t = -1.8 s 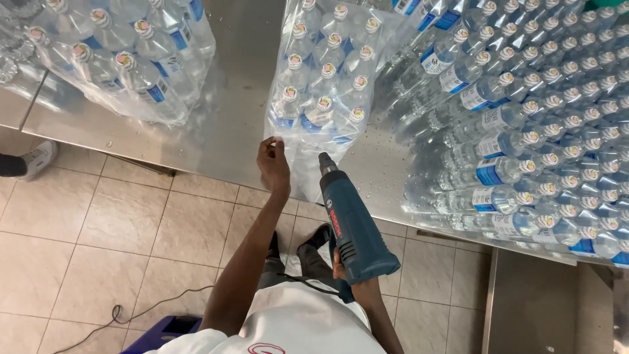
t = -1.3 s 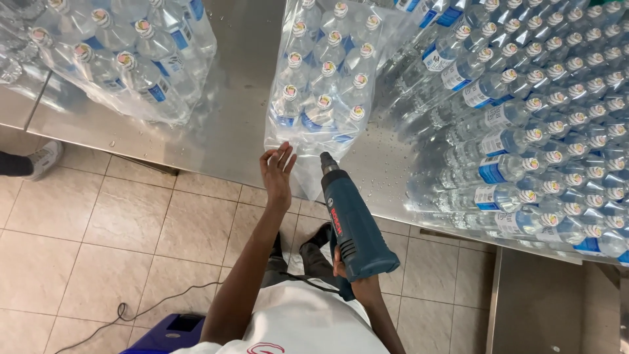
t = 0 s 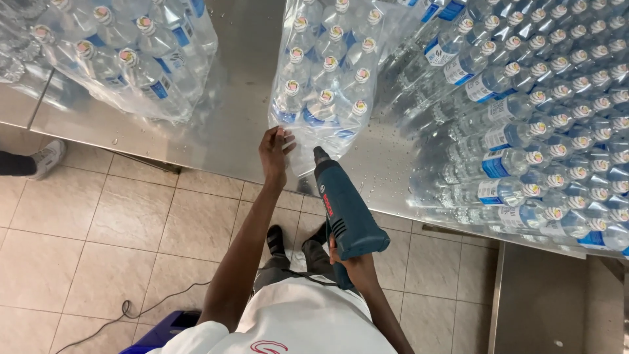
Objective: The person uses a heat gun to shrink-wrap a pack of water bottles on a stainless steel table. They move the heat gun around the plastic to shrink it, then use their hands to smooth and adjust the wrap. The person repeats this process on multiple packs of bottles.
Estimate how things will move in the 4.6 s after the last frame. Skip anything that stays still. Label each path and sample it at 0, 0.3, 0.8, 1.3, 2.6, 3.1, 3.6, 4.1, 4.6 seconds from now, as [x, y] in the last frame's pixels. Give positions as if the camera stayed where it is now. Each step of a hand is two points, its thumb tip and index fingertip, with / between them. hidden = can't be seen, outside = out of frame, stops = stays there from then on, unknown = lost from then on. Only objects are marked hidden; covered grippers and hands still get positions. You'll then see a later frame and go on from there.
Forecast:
blue Bosch heat gun: [346, 210] [359, 218] [364, 219] [372, 219] [393, 208] [412, 192] [413, 202] [363, 208] [353, 190]
left hand: [279, 130]/[284, 127] [292, 159]/[287, 148] [317, 171]/[313, 164] [331, 158]/[328, 152] [277, 258]/[290, 268] [289, 270]/[291, 264] [232, 223]/[230, 213] [172, 205]/[166, 187] [187, 185]/[176, 160]
right hand: [330, 245]/[326, 244] [338, 255]/[342, 242] [357, 251]/[345, 251] [350, 256]/[350, 243] [352, 246]/[361, 222] [377, 236]/[380, 207] [373, 239]/[378, 209] [324, 232]/[332, 206] [306, 218]/[319, 188]

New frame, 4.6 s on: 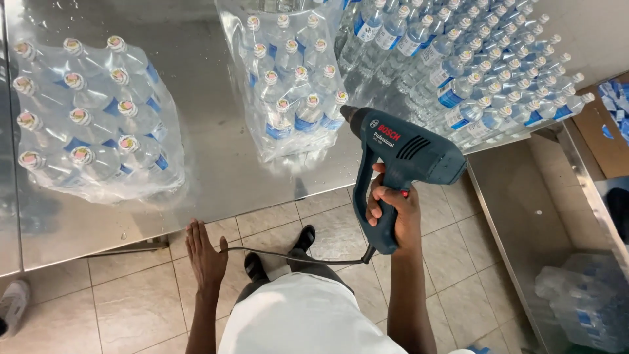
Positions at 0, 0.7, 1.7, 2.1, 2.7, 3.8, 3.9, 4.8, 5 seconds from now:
blue Bosch heat gun: [403, 152] [405, 148] [358, 150] [351, 151] [343, 168] [311, 198] [310, 199] [288, 208] [286, 208]
left hand: [222, 237]/[201, 220] [219, 241]/[201, 220] [220, 244]/[203, 220] [221, 244]/[204, 220] [217, 247]/[204, 221] [211, 255]/[205, 220] stops
right hand: [378, 192]/[373, 166] [376, 186]/[372, 162] [342, 198]/[333, 171] [336, 201]/[326, 174] [334, 212]/[326, 187] [308, 234]/[315, 251] [309, 236]/[317, 253] [290, 241]/[297, 246] [297, 239]/[289, 216]

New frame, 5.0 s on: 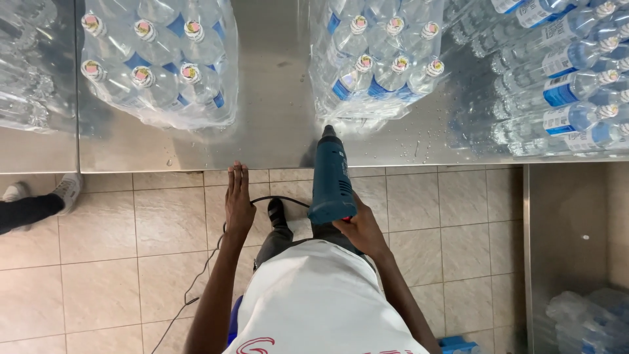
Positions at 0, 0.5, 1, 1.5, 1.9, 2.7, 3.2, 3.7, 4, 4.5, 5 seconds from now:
blue Bosch heat gun: [332, 181] [327, 181] [339, 182] [359, 182] [342, 184] [360, 180] [352, 180] [396, 181] [438, 182] [450, 179] [483, 170]
left hand: [243, 203]/[245, 166] [242, 204]/[245, 166] [242, 204]/[244, 166] [240, 204]/[244, 167] [240, 203]/[245, 165] [244, 200]/[244, 166] [245, 199]/[243, 167] [253, 200]/[247, 168] [259, 202]/[255, 169] stops
right hand: [335, 216]/[334, 190] [332, 213]/[332, 182] [335, 217]/[339, 189] [352, 222]/[356, 202] [338, 218]/[351, 188] [353, 213]/[358, 192] [343, 212]/[348, 193] [377, 213]/[376, 226] [406, 213]/[410, 192] [419, 205]/[421, 186] [450, 201]/[451, 179]

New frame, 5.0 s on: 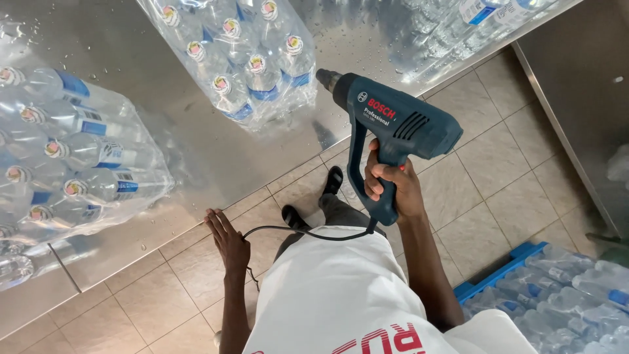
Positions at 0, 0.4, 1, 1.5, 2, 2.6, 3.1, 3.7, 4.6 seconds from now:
blue Bosch heat gun: [391, 120] [383, 118] [385, 114] [387, 101] [377, 114] [358, 144] [343, 166] [346, 171] [369, 133]
right hand: [374, 168]/[367, 145] [370, 159]/[364, 140] [376, 140]/[371, 132] [378, 135]/[373, 123] [368, 151]/[360, 139] [358, 174]/[343, 161] [354, 193]/[331, 178] [327, 199]/[328, 186] [352, 166]/[351, 159]

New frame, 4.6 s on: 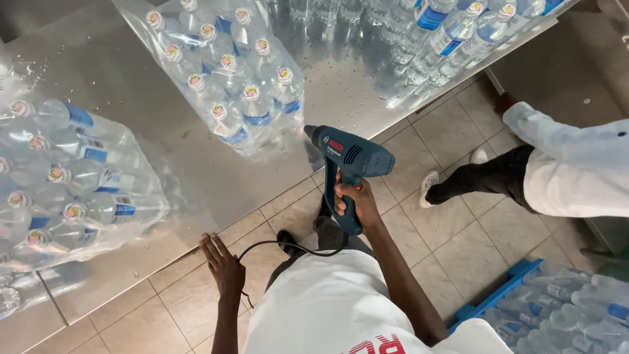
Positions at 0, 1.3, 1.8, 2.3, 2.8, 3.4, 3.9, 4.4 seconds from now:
blue Bosch heat gun: [350, 155] [373, 64] [205, 160] [175, 132] [158, 138] stops
plastic-wrapped pack of water bottles: [232, 77] [232, 77] [232, 77] [232, 77] [232, 77] [232, 77] [243, 84] [236, 109]
left hand: [229, 259]/[213, 235] [297, 233]/[296, 232] [274, 249]/[276, 245] [246, 273]/[250, 269] [244, 262]/[246, 259] [241, 242]/[240, 244] [158, 18]/[163, 39] [175, 64]/[180, 54]
right hand: [337, 187]/[335, 180] [346, 100]/[360, 79] [236, 194]/[224, 175] [191, 154]/[190, 143] [194, 218]/[181, 201] [302, 15]/[300, 17] outside/[223, 12] [230, 18]/[228, 29]

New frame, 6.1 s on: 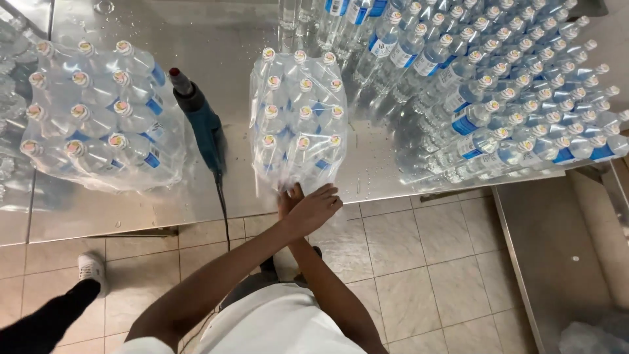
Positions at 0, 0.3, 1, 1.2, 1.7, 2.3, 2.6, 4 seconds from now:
blue Bosch heat gun: [201, 118] [201, 118] [201, 118] [201, 118] [201, 118] [201, 118] [201, 118] [194, 143]
plastic-wrapped pack of water bottles: [300, 120] [306, 125] [303, 131] [308, 131] [314, 124] [312, 125] [316, 128] [308, 142]
left hand: [331, 205]/[337, 201] [281, 232]/[260, 225] [254, 225]/[247, 220] [277, 214]/[234, 188] [308, 179]/[265, 158] [312, 180]/[267, 164] [271, 207]/[262, 186] [212, 196]/[195, 181]
right hand: [296, 215]/[298, 208] [306, 235]/[313, 231] [362, 221]/[355, 216] [356, 222]/[375, 192] [322, 179]/[353, 150] [314, 177]/[340, 156] [366, 190]/[369, 176] [308, 282]/[298, 271]

